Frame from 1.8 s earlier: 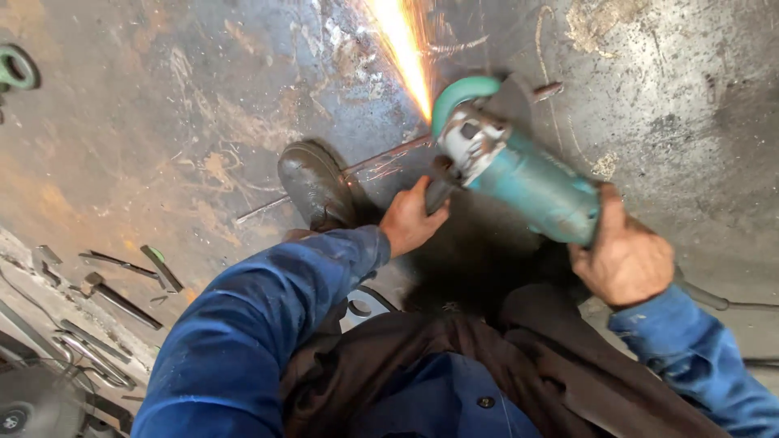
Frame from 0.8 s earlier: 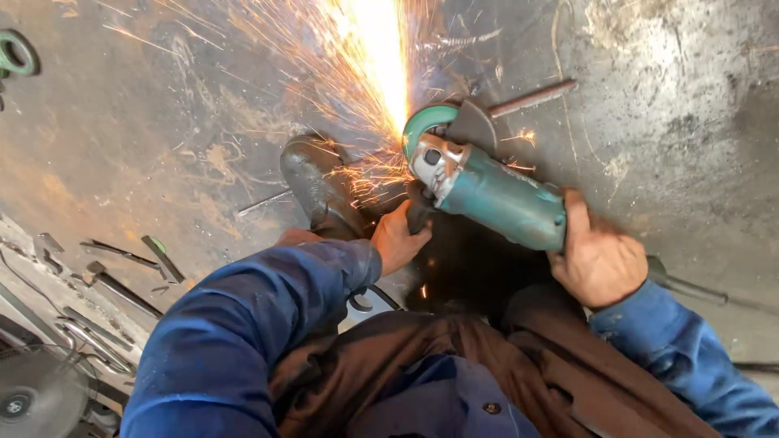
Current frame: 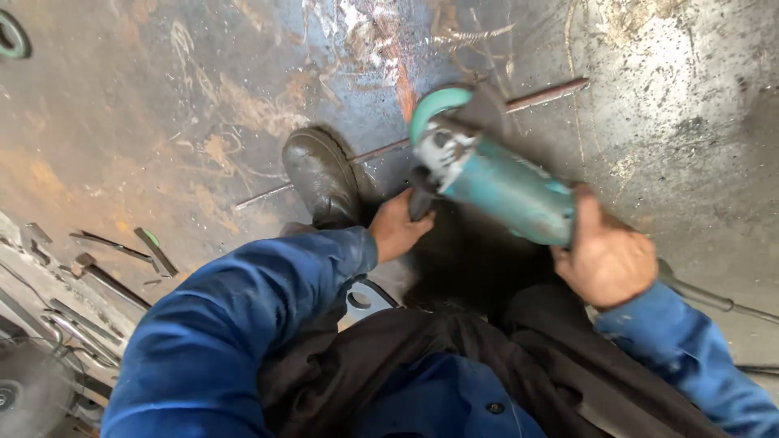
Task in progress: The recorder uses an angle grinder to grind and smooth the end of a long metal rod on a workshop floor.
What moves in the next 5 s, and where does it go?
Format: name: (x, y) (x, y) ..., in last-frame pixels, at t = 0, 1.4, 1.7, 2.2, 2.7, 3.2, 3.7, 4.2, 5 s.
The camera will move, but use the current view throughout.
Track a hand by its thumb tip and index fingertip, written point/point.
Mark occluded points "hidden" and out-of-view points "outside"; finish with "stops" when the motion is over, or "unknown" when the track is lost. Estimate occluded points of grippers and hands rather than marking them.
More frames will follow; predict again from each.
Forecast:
teal angle grinder with green disc and side handle: (489, 174) (558, 170) (655, 161) (650, 164) (650, 154) (675, 152) (601, 168) (699, 157) (705, 155)
long thin metal rod: (404, 144) (404, 144) (404, 144) (404, 144) (404, 144) (404, 144) (404, 144) (410, 126) (403, 110)
left hand: (435, 217)/(427, 204) (481, 199)/(474, 178) (538, 180)/(533, 157) (539, 179)/(530, 155) (540, 176)/(531, 155) (556, 171)/(553, 140) (510, 197)/(495, 171) (433, 138)/(424, 103) (410, 114)/(402, 108)
right hand: (564, 243)/(590, 181) (605, 256)/(648, 203) (659, 245)/(723, 209) (659, 240)/(721, 195) (667, 233)/(734, 193) (675, 242)/(744, 201) (632, 252)/(677, 200) (674, 248)/(716, 226) (680, 249)/(722, 228)

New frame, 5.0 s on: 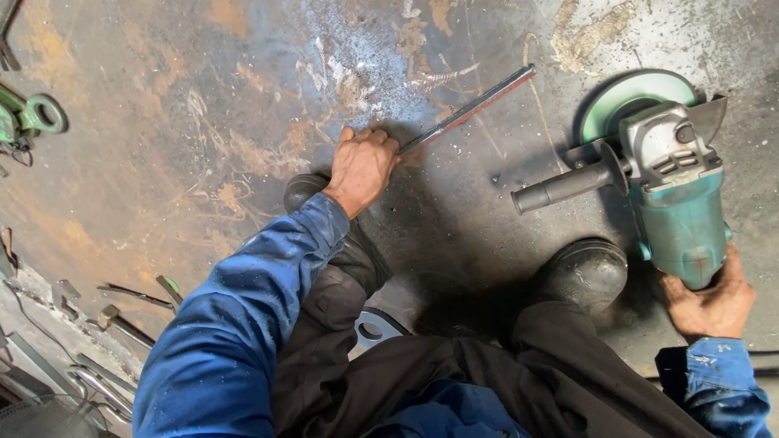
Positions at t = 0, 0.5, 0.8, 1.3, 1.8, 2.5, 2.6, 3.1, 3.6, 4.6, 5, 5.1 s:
teal angle grinder with green disc and side handle: (674, 183) (672, 189) (611, 168) (582, 146) (480, 186) (515, 183) (522, 177) (521, 178) (520, 182) (525, 184) (449, 208) (483, 187)
left hand: (398, 159)/(390, 154) (417, 153)/(407, 158) (533, 207)/(502, 181) (506, 180)/(476, 169) (440, 221)/(417, 211) (460, 213)/(434, 205) (464, 213)/(437, 204) (460, 214)/(435, 203) (468, 218)/(446, 202) (467, 218)/(442, 206) (431, 248)/(422, 242) (443, 229)/(433, 220)
right hand: (665, 273)/(702, 250) (667, 277)/(710, 247) (648, 248)/(701, 205) (632, 220)/(674, 166) (559, 245)/(576, 189) (578, 243)/(602, 192) (583, 238)/(612, 188) (580, 242)/(606, 196) (587, 249)/(611, 193) (589, 247)/(615, 190) (541, 255)/(537, 195) (560, 252)/(569, 192)

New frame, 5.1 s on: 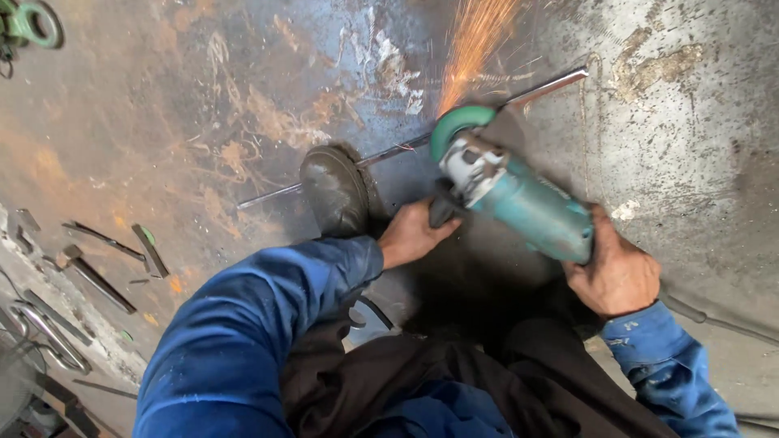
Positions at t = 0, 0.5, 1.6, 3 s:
teal angle grinder with green disc and side handle: (508, 189) (699, 201) outside outside
left hand: (456, 226)/(445, 215) (536, 157)/(518, 135) unknown
right hand: (568, 262)/(588, 205) (659, 282)/(710, 260) outside outside

